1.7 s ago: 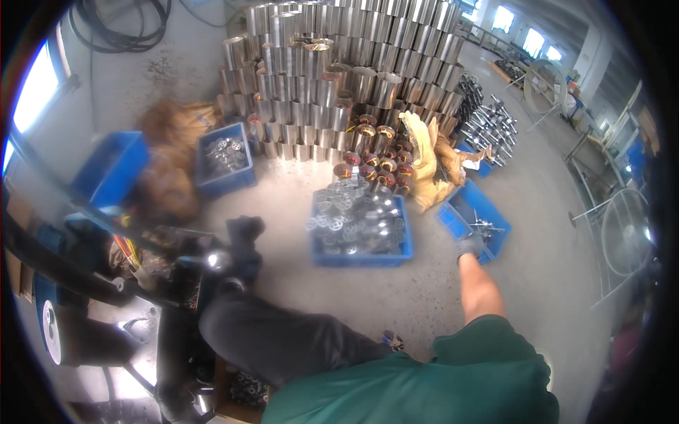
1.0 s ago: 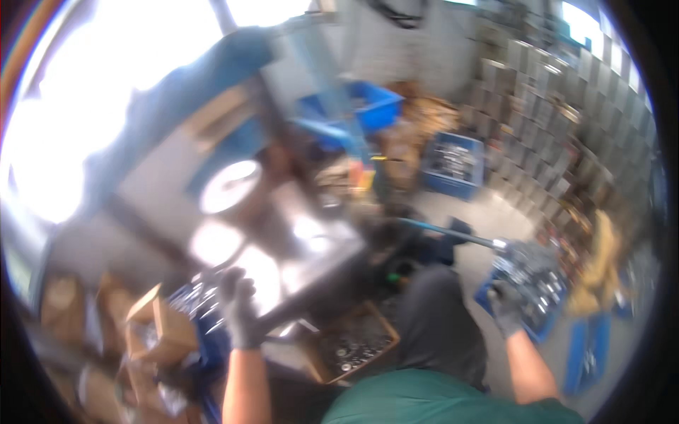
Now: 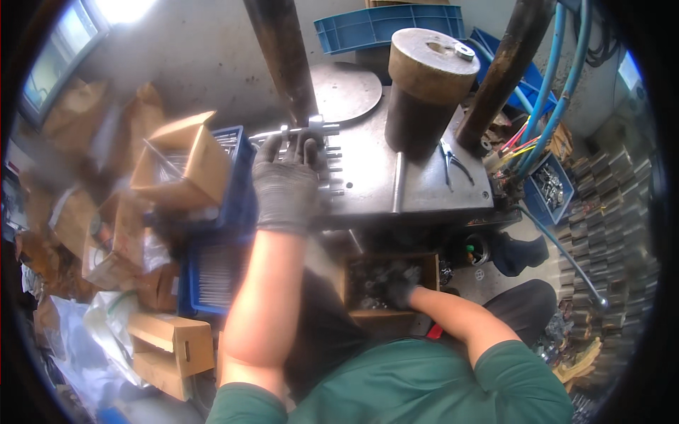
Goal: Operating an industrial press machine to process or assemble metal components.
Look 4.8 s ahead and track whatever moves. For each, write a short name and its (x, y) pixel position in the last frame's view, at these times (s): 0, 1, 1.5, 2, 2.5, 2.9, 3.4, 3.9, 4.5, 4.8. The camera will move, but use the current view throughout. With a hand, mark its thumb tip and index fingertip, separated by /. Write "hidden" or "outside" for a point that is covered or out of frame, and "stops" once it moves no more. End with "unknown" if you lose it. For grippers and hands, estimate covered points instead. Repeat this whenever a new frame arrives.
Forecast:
steel rotor shaft: (312, 129) (402, 207) (379, 134) (358, 153) (367, 170) (370, 174) (398, 166) (391, 158) (439, 31) (433, 31)
handful of metal washers: hidden hidden (439, 223) (425, 184) (430, 195) (436, 186) stops
small metal washer: hidden hidden hidden hidden hidden (444, 193) (460, 61) (433, 55) hidden hidden
left hand: (275, 135)/(287, 131) (433, 193)/(435, 189) (397, 180)/(421, 149) (383, 165)/(362, 136) (381, 164)/(365, 155) (396, 183)/(393, 172) (418, 176)/(408, 157) (422, 172)/(394, 141) (449, 46)/(441, 21) (439, 48)/(439, 29)
right hand: (387, 292)/(381, 285) (395, 292)/(394, 282) (434, 233)/(429, 224) (418, 194)/(417, 174) (434, 200)/(437, 195) (438, 193)/(441, 188) (458, 62)/(462, 53) (470, 84)/(473, 71) (430, 253)/(425, 239) (437, 269)/(432, 255)

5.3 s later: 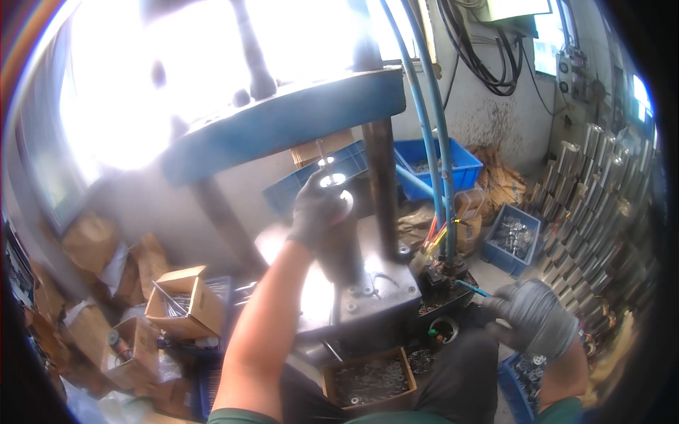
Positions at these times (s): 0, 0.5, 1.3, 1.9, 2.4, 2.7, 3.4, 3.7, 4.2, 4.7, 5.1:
blue press lever with ball knob: (488, 295) (492, 311) (493, 270) (495, 313) (496, 312) (497, 311) (494, 301) (492, 263) (491, 262) (502, 299) (502, 299)
steel rotor shaft: (332, 182) (337, 179) (342, 179) (342, 175) (343, 177) (343, 177) (342, 178) (344, 180) (345, 200) (411, 386) (482, 357)
left hand: (339, 190)/(346, 180) (348, 193)/(350, 191) (343, 192)/(342, 190) (351, 180)/(346, 174) (349, 180)/(344, 173) (349, 178)/(346, 171) (352, 178)/(345, 170) (348, 177)/(344, 169) (354, 209)/(343, 189) (398, 378)/(414, 366) (383, 360)/(387, 341)
right hand: (488, 334)/(487, 311) (504, 365)/(510, 354) (520, 224)/(521, 206) (508, 371)/(509, 361) (514, 362)/(512, 352) (513, 364)/(512, 353) (519, 321)/(515, 307) (512, 202)/(512, 191) (508, 211)/(508, 202) (411, 395)/(419, 374) (495, 358)/(491, 359)

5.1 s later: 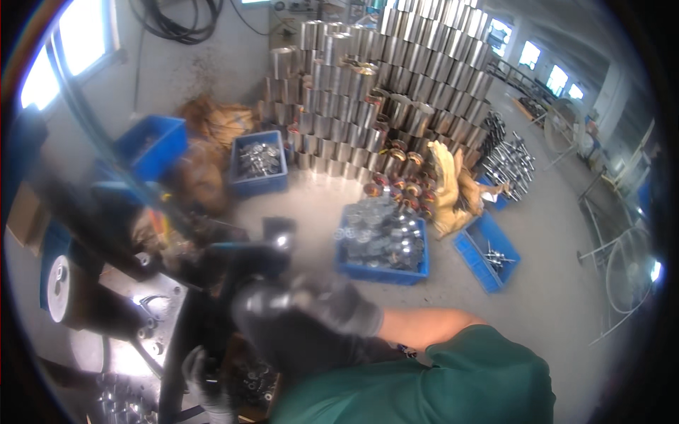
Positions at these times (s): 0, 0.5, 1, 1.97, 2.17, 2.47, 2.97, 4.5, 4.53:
steel rotor shaft: (284, 302) (464, 269) hidden hidden hidden hidden hidden hidden hidden
steel rotor shaft: hidden hidden hidden (148, 403) (136, 392) (136, 387) (215, 352) (68, 316) (61, 294)
small metal washer: hidden hidden hidden (170, 335) (168, 325) (162, 320) (76, 253) hidden hidden
left hand: (227, 367)/(206, 354) (218, 374)/(203, 357) (199, 371)/(184, 357) (128, 386)/(123, 387) (122, 373)/(118, 372) (131, 368)/(125, 368) (214, 344)/(202, 332) (88, 305)/(70, 299) (76, 294)/(62, 288)
right hand: (297, 294)/(297, 294) (457, 255)/(454, 255) (394, 257)/(396, 252) (177, 343)/(168, 333) (178, 339)/(177, 329) (168, 326)/(166, 320) (78, 249)/(74, 238) (178, 323)/(180, 337) (180, 328)/(181, 340)

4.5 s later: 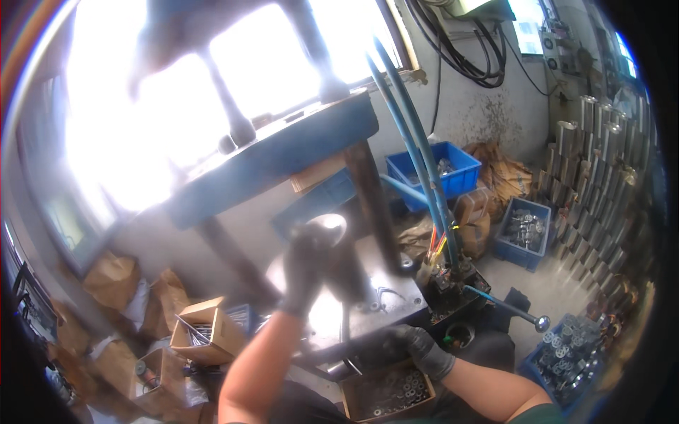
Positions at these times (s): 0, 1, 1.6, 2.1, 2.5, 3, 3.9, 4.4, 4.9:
blue press lever with ball knob: (506, 305) (506, 305) (480, 304) (488, 318) (484, 312) (482, 298) (489, 314) (494, 318) (496, 316)
steel rotor shaft: (315, 240) (319, 212) (327, 209) stops
left hand: (331, 249)/(320, 237) (330, 227)/(335, 224) (328, 222)/(332, 217) (332, 208)/(329, 201) (336, 208)/(330, 201) (339, 208)/(335, 204) (333, 210)/(330, 204) stops
right hand: (393, 326)/(383, 333) (451, 352)/(448, 325) (506, 338)/(507, 317) (510, 368)/(516, 357) (511, 353)/(513, 342) (523, 297)/(517, 281) (515, 359)/(515, 343) (518, 367)/(518, 359) (520, 367)/(518, 357)

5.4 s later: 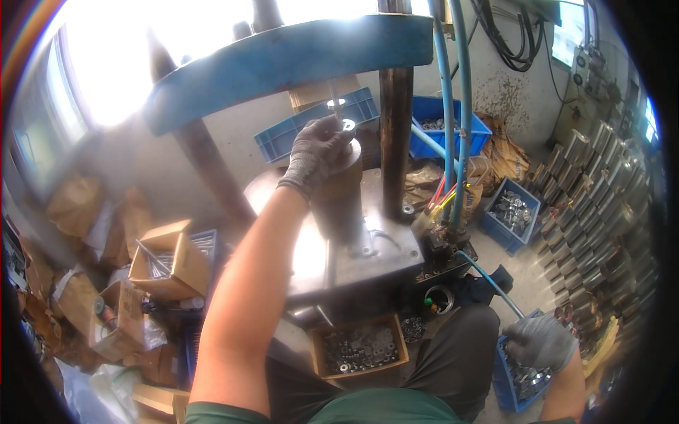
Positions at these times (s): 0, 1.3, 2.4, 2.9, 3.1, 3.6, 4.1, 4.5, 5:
blue press lever with ball knob: (495, 288) (499, 223) (510, 279) stops
steel rotor shaft: (342, 127) (350, 139) (484, 338) outside outside hidden hidden hidden hidden
steel rotor shaft: hidden hidden hidden hidden hidden hidden (260, 283) (268, 281) (301, 281)
small metal washer: hidden hidden hidden hidden hidden hidden (363, 252) (373, 248) (375, 241)
left hand: (350, 133)/(342, 124) (358, 149)/(351, 125) (379, 331)/(383, 309) (320, 298)/(329, 291) (284, 290)/(293, 287) (259, 283)/(270, 277) (259, 278)/(261, 283) (270, 269)/(266, 280) (316, 290)/(312, 282)
right hand: (513, 342)/(511, 331) (516, 149)/(520, 147) (487, 340)/(485, 337) outside outside (508, 361)/(512, 358) (418, 312)/(416, 299) (378, 255)/(380, 250) (381, 244)/(381, 242)

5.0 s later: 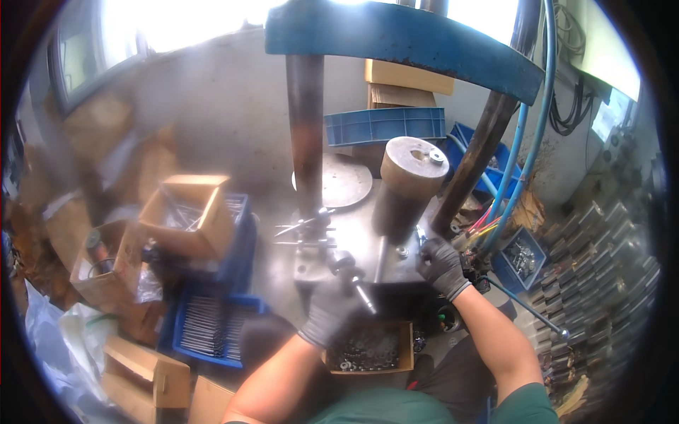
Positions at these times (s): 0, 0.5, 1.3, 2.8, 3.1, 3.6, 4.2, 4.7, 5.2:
blue press lever with ball knob: (525, 305) (525, 305) (510, 291) (501, 316) (501, 317) (507, 311) (507, 318) (506, 311) (513, 309)
steel rotor shaft: (346, 269) (347, 264) (333, 249) (425, 136) (419, 136) (417, 135) (418, 135) (427, 137) (428, 137)
small metal washer: (423, 248) (437, 157) (408, 155) hidden hidden hidden hidden hidden hidden
left hand: (358, 282)/(357, 273) (366, 261)/(361, 258) (356, 249)/(350, 242) (429, 150)/(436, 153) (423, 158)/(424, 157) (413, 153)/(410, 155) (414, 142)/(426, 147) (437, 141)/(433, 130) (440, 142)/(431, 131)
right hand: (422, 252)/(423, 250) (441, 160)/(446, 149) (518, 300)/(530, 300) (504, 368)/(506, 358) (506, 371)/(506, 365) (520, 353)/(522, 338) (514, 368)/(513, 355) (521, 353)/(517, 340) (528, 341)/(530, 327)

